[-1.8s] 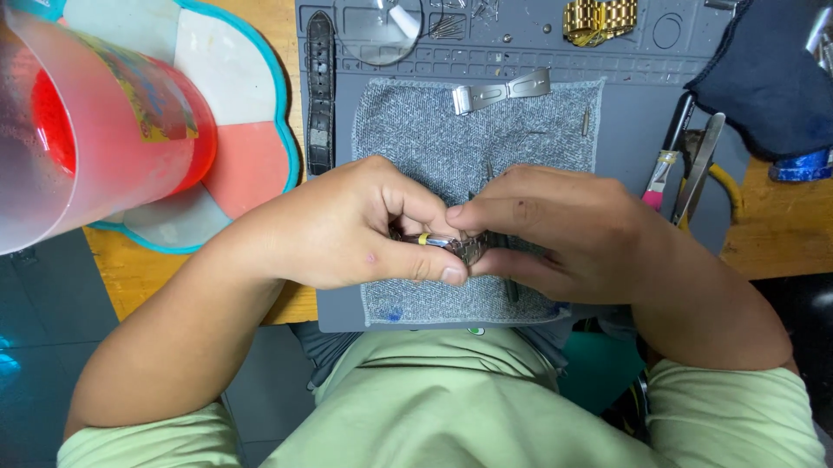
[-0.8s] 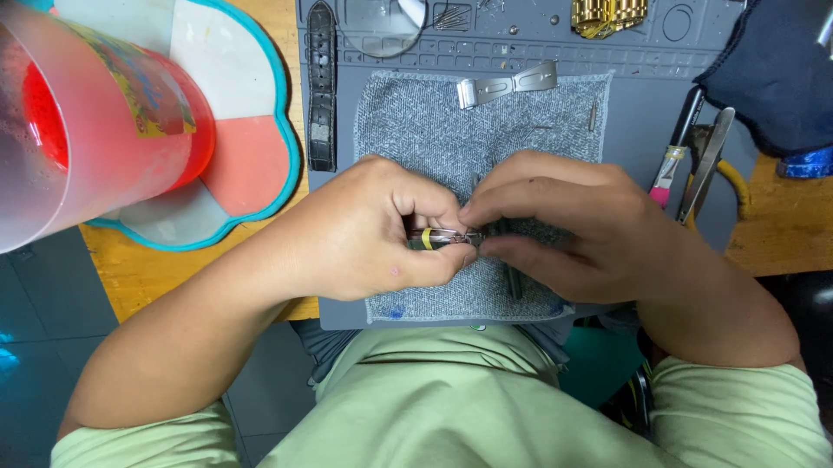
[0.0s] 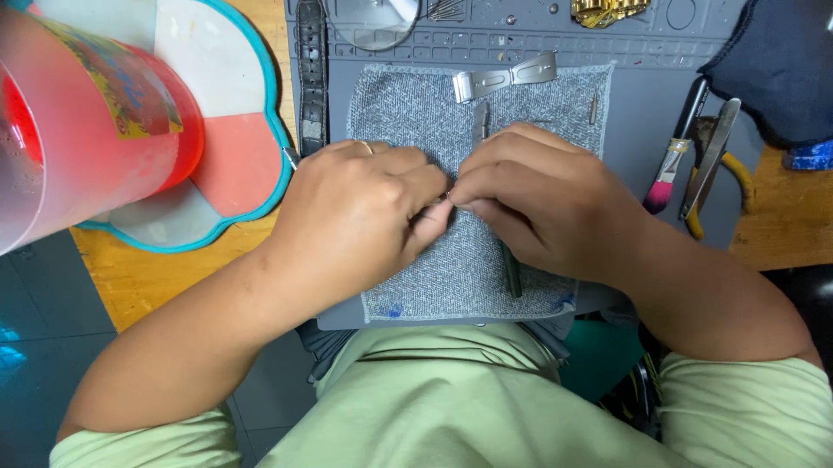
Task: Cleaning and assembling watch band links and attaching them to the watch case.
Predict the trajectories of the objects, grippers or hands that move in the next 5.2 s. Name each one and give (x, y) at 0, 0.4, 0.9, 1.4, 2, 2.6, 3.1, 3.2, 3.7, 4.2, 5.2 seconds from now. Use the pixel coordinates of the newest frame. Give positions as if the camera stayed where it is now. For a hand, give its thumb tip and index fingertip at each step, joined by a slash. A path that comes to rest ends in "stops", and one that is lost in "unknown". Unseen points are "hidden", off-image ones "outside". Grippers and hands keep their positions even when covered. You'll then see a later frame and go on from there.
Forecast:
watch case with yellow rubber band: (440, 199) hidden hidden hidden hidden hidden hidden hidden hidden (464, 181) (468, 187)
steel link watch band half: (482, 125) (471, 120) (467, 118) (471, 121) (473, 117) (470, 123) (470, 130) (471, 129) (510, 120) (500, 156) (523, 196)
left hand: (438, 204)/(424, 200) (436, 188)/(422, 186) (445, 192)/(430, 188) (455, 189)/(433, 186) (463, 187)/(433, 190) (452, 190)/(434, 188) (460, 192)/(438, 189) (460, 193)/(438, 189) (470, 194)/(460, 191) (487, 205)/(482, 193) (506, 207)/(496, 214)
right hand: (466, 205)/(462, 200) (464, 198)/(458, 193) (465, 197)/(467, 194) (472, 195)/(464, 197) (472, 199)/(468, 198) (476, 196)/(478, 197) (479, 193)/(471, 191) (479, 190)/(475, 191) (496, 197)/(496, 188) (571, 159)/(549, 154) (510, 220)/(514, 171)

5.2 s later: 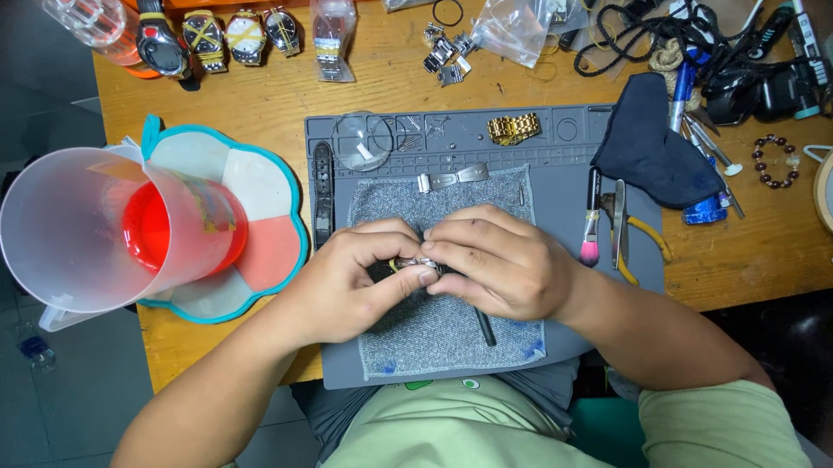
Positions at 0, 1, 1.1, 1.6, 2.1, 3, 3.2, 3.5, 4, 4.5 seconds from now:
watch case with yellow rubber band: (406, 264) (417, 256) (421, 259) (426, 270) (423, 238) (425, 253) (420, 260) (420, 262) (411, 260) (404, 267)
steel link watch band half: (435, 264) (449, 252) (454, 251) (474, 243) (467, 246) (449, 259) (446, 267) (443, 270) (438, 272) (432, 278)
left hand: (432, 274)/(428, 280) (432, 275)/(436, 231) (439, 279)/(442, 233) (424, 308)/(444, 248) (412, 271)/(429, 210) (437, 265)/(446, 247) (429, 274)/(440, 264) (426, 277)/(437, 271) (421, 276)/(430, 270) (428, 283)/(427, 281)
right hand: (430, 280)/(426, 249) (451, 266)/(451, 235) (453, 266)/(456, 231) (464, 266)/(477, 226) (460, 267)/(469, 228) (444, 273)/(443, 245) (439, 283)/(441, 252) (438, 289)/(440, 255) (431, 291)/(433, 254) (425, 289)/(425, 263)

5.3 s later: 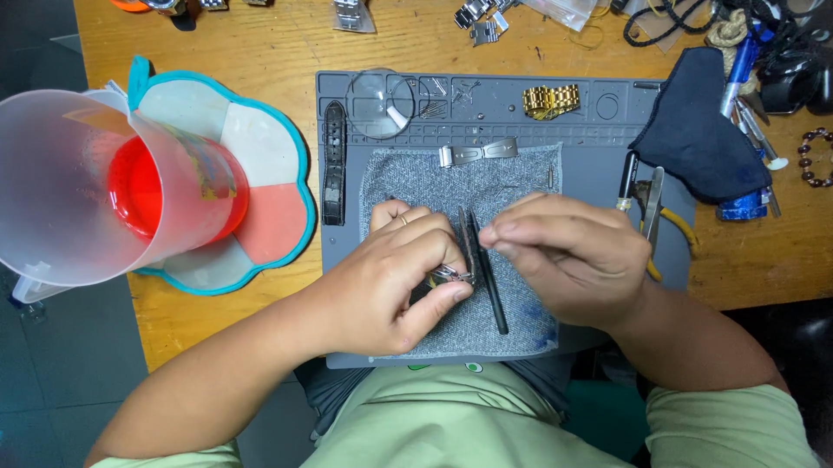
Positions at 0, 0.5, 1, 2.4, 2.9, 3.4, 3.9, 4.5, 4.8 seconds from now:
watch case with yellow rubber band: (442, 276) (446, 274) (444, 272) (429, 264) (428, 265) (427, 269) (427, 274) (425, 270) (428, 265)
steel link watch band half: (467, 244) (455, 235) (450, 230) (447, 230) (450, 235) (448, 230) (457, 232) (461, 225) (462, 267)
left hand: (460, 291)/(452, 284) (458, 282)/(450, 274) (456, 278)/(448, 270) (450, 276)/(436, 264) (448, 278)/(436, 271) (449, 284)/(445, 269) (449, 295)/(433, 287) (450, 285)/(441, 282) (454, 281)/(440, 276)
right hand: (501, 248)/(504, 237) (482, 274)/(482, 272) (473, 275)/(475, 259) (464, 274)/(446, 254) (462, 275)/(448, 253) (461, 281)/(447, 259) (462, 289)/(442, 268) (464, 283)/(452, 270) (466, 278)/(456, 260)

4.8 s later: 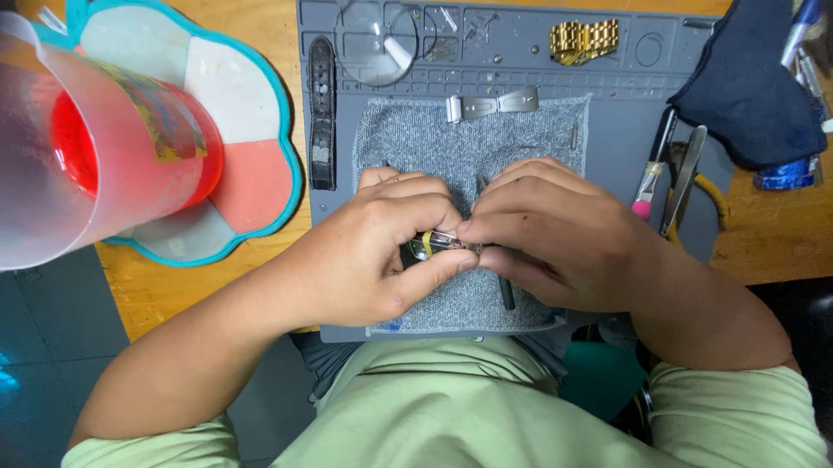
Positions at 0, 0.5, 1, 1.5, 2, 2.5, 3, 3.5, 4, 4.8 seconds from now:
watch case with yellow rubber band: (433, 242) (439, 233) (463, 220) (469, 232) (466, 231) (464, 227) (459, 227) (454, 219) stops
steel link watch band half: (474, 244) (486, 240) (518, 222) (523, 230) (530, 226) (529, 222) (524, 220) (525, 219) (524, 214) (508, 219)
left hand: (464, 261)/(448, 255) (475, 259)/(461, 243) (474, 253)/(474, 201) (482, 266)/(484, 208) (478, 264)/(484, 206) (480, 262)/(477, 198) (479, 260)/(475, 195) (472, 250)/(471, 190) (463, 241)/(476, 201) (469, 241)/(472, 204)
right hand: (478, 257)/(468, 237) (492, 254)/(473, 227) (508, 238)/(500, 201) (512, 247)/(509, 211) (511, 251)/(506, 199) (503, 245)/(502, 206) (504, 242)/(497, 200) (493, 234)/(489, 192) (491, 226)/(492, 196) (485, 218)/(489, 202)

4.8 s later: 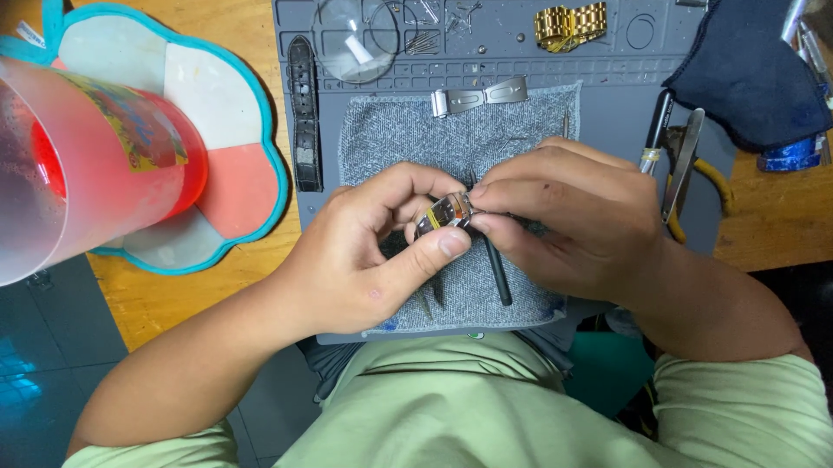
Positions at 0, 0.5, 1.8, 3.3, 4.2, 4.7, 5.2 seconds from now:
watch case with yellow rubber band: (440, 216) (442, 214) (442, 222) (436, 261) (438, 264) (455, 242) (457, 233)
steel link watch band half: (501, 218) (494, 213) (476, 216) (473, 265) (473, 269) (479, 239) (479, 183)
left hand: (459, 243)/(462, 205) (454, 240)/(461, 210) (460, 253)/(463, 211) (452, 285)/(450, 247) (453, 289)/(455, 254) (467, 251)/(460, 236) (452, 230)/(445, 224)
right hand: (478, 218)/(480, 202) (479, 211)/(483, 200) (480, 227)/(474, 221) (471, 277)/(484, 259) (469, 280)/(486, 270) (480, 238)/(495, 240) (740, 155)/(753, 126)

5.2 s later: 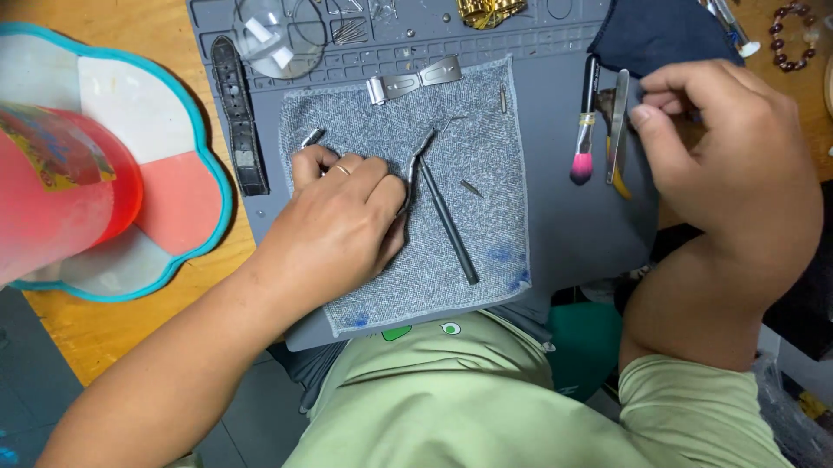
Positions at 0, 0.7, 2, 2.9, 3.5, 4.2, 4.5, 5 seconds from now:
watch case with yellow rubber band: (401, 214) (383, 213) (389, 211) stops
blue cylindrical tool: hidden hidden (485, 208) (407, 197) (402, 201) (404, 199) (408, 192) (405, 198)
left hand: (396, 212)/(387, 206) (401, 203)/(380, 201) (395, 201)/(376, 196) stops
right hand: (650, 110)/(656, 82) (755, 117)/(755, 133) (507, 229)/(489, 173) (430, 208)/(408, 174) (424, 199)/(399, 184) (428, 200)/(396, 179) (432, 189)/(401, 174) (437, 199)/(398, 178)

